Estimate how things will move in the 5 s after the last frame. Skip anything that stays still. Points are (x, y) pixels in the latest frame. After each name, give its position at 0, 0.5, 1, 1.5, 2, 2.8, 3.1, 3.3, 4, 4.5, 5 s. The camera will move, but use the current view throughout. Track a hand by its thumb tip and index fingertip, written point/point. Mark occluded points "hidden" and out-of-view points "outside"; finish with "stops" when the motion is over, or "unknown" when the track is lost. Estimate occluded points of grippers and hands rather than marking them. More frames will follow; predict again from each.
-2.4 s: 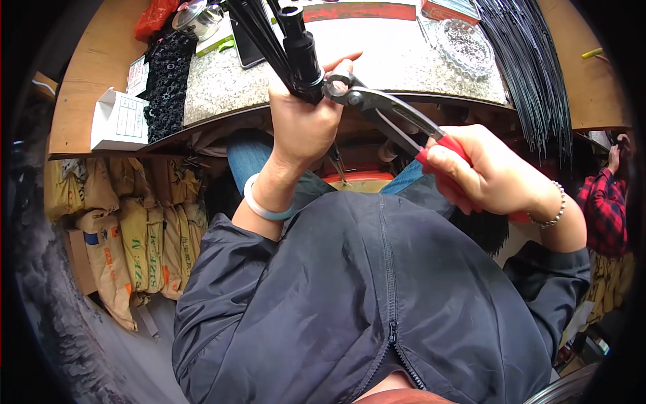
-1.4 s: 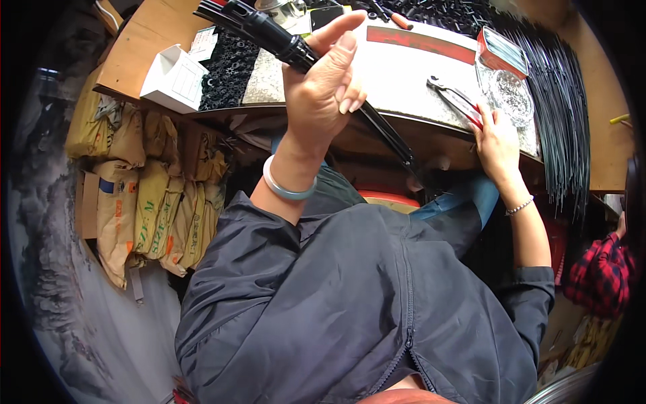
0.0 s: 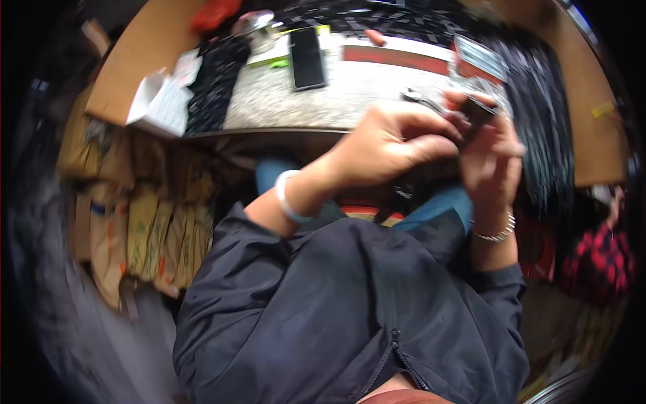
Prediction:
black umbrella frame with runner: (454, 141) (437, 180) (434, 158) (427, 155) (424, 156) (429, 159) (431, 166) (437, 170) (433, 171) (433, 175) (424, 120)
small black plastic notch cap: hidden hidden hidden (457, 64) (461, 68) (459, 93) (460, 100) (463, 113) (447, 94) (442, 103) (431, 74)
left hand: (442, 150)/(449, 136) (217, 103)/(206, 99) (256, 52)/(257, 35) (437, 55)/(462, 43) (443, 55)/(464, 47) (453, 108)/(468, 80) (444, 109)/(461, 84) (444, 124)/(463, 84) (450, 115)/(459, 83) (445, 122)/(463, 92) (457, 103)/(468, 37)
right hand: (497, 139)/(469, 99) (532, 155)/(501, 146) (434, 142)/(439, 136) (434, 137)/(428, 133) (428, 133)/(422, 128) (443, 132)/(433, 124) (448, 138)/(435, 127) (447, 139)/(429, 123) (434, 133)/(434, 133) (447, 135)/(435, 132) (421, 128)/(397, 138)

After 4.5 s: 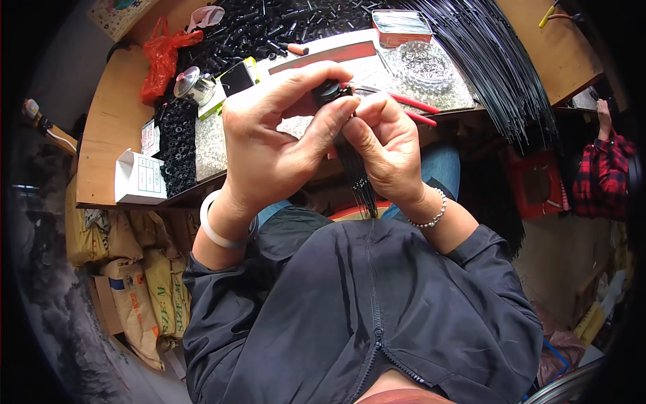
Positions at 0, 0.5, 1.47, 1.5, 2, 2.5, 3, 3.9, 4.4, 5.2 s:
red-handled pincers: (400, 101) (400, 101) (400, 101) (400, 101) (377, 93) (367, 112) (362, 117) (374, 165) (371, 163) (373, 152)
black umbrella frame with runner: (352, 160) (325, 113) (303, 149) (302, 148) (275, 132) (281, 118) (282, 120) (300, 137) (301, 136) (311, 139)
small black plastic notch cap: (327, 92) (303, 72) (299, 131) (298, 132) (269, 119) (275, 105) (277, 107) (298, 124) (297, 125) (309, 127)
left hand: (339, 107)/(343, 70) (339, 84)/(323, 18) (329, 114)/(335, 95) (328, 115)/(334, 95) (291, 98)/(310, 94) (292, 90)/(311, 86) (298, 92)/(317, 89) (325, 105)/(341, 102) (327, 107)/(340, 99) (331, 112)/(343, 104)
right hand: (355, 116)/(346, 118) (329, 121)/(323, 138) (319, 151)/(330, 103) (319, 146)/(328, 116) (400, 112)/(405, 106) (403, 137)/(391, 108) (398, 145)/(415, 136) (412, 206)/(389, 183) (400, 205)/(387, 168) (385, 171)/(395, 181)

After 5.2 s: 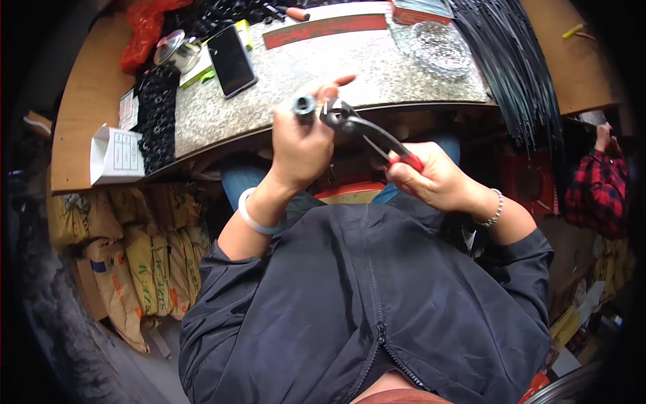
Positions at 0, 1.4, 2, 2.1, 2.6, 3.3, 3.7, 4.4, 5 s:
red-handled pincers: (376, 138) (453, 47) (390, 205) (385, 204) (381, 204) (374, 38) (373, 121) (359, 110) (393, 74)
black umbrella frame with runner: (306, 119) (320, 130) (324, 127) (323, 127) (323, 124) (280, 104) (282, 102) (270, 92) (273, 87)
small black plastic notch cap: (304, 105) (318, 115) (322, 110) (321, 112) (322, 109) (273, 87) (275, 85) (261, 77) (268, 60)
left hand: (333, 89)/(345, 81) (356, 92)/(368, 84) (369, 108)/(366, 70) (367, 107)/(366, 70) (362, 102)/(366, 70) (310, 65)/(331, 46) (312, 60)/(329, 46) (298, 51)/(323, 42) (302, 54)/(306, 31)
right hand: (387, 162)/(397, 172) (414, 44)/(397, 67) (330, 135)/(343, 113) (329, 137)/(338, 114) (329, 131)/(341, 113) (362, 95)/(342, 60) (403, 163)/(390, 150) (394, 143)/(380, 144) (415, 97)/(415, 77)

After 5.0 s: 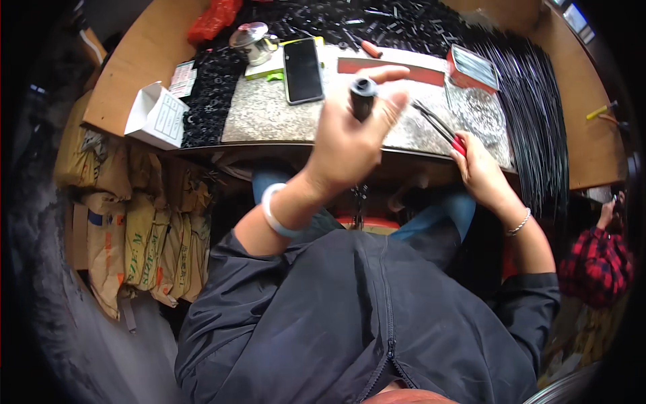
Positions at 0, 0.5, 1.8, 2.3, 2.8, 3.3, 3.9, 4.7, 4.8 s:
red-handled pincers: (441, 128) (456, 138) stops
bunch of loose black umbrella ribs: hidden hidden hidden hidden hidden (552, 122) (573, 123) (530, 53) (513, 42)
left hand: (395, 96)/(399, 76) (352, 160)/(339, 133) (281, 211)/(279, 206) (339, 192)/(342, 189) (343, 192)/(344, 189) (343, 194)/(344, 191) (357, 194)/(358, 191) (503, 82)/outside (500, 70)/outside
right hand: (455, 153)/(458, 136) (431, 155)/(436, 136) (457, 152)/(461, 138) (521, 122)/(530, 122) (527, 113)/(529, 115) (549, 113)/(549, 115) (585, 137)/(590, 144) (540, 116)/(535, 107) (535, 119)/(527, 105)

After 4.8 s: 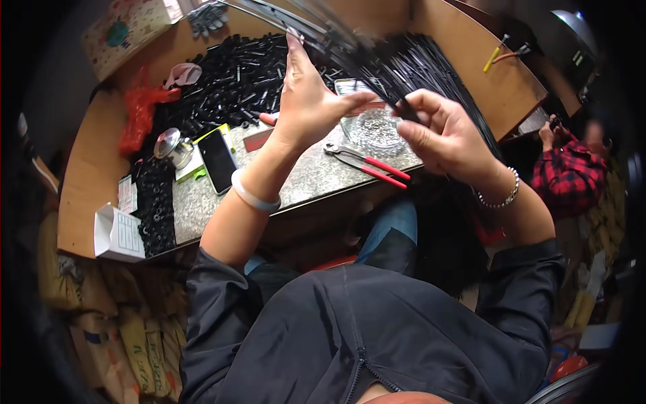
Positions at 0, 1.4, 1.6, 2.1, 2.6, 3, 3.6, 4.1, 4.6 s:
bunch of loose black umbrella ribs: (363, 66) (275, 133) (283, 137) (284, 125) (295, 133) (282, 156) (310, 195) (314, 203) (315, 201)
left hand: (365, 95)/(297, 36) (288, 107)/(290, 90) (292, 102)/(292, 90) (296, 111)/(297, 94) (282, 113)/(291, 97) (309, 196)/(327, 143) (314, 212)/(346, 195) (324, 212)/(346, 199) (317, 209)/(347, 196)
right hand: (401, 122)/(395, 112) (386, 193)/(370, 172) (374, 236)/(343, 203) (381, 201)/(356, 211) (367, 218)/(361, 220) (341, 212)/(338, 211) (350, 152)/(348, 149) (295, 140)/(303, 141) (293, 140)/(301, 142)

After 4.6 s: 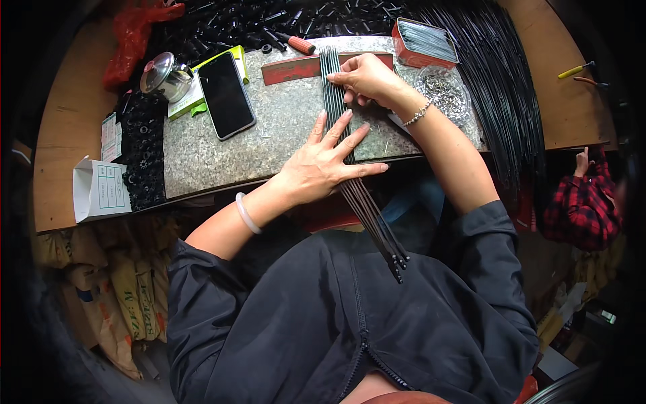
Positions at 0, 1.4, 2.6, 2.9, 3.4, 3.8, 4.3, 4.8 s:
short thin metal wire: hidden hidden (340, 53) (335, 53) (333, 51) (329, 50) (327, 51) (328, 43)
right hand: (329, 77)/(338, 81) (419, 25)/(418, 21) (351, 51)/(350, 48) (345, 49)/(345, 46) (341, 50)/(341, 49) (337, 50)/(339, 48) (333, 50)/(335, 49) (321, 43)/(326, 42)

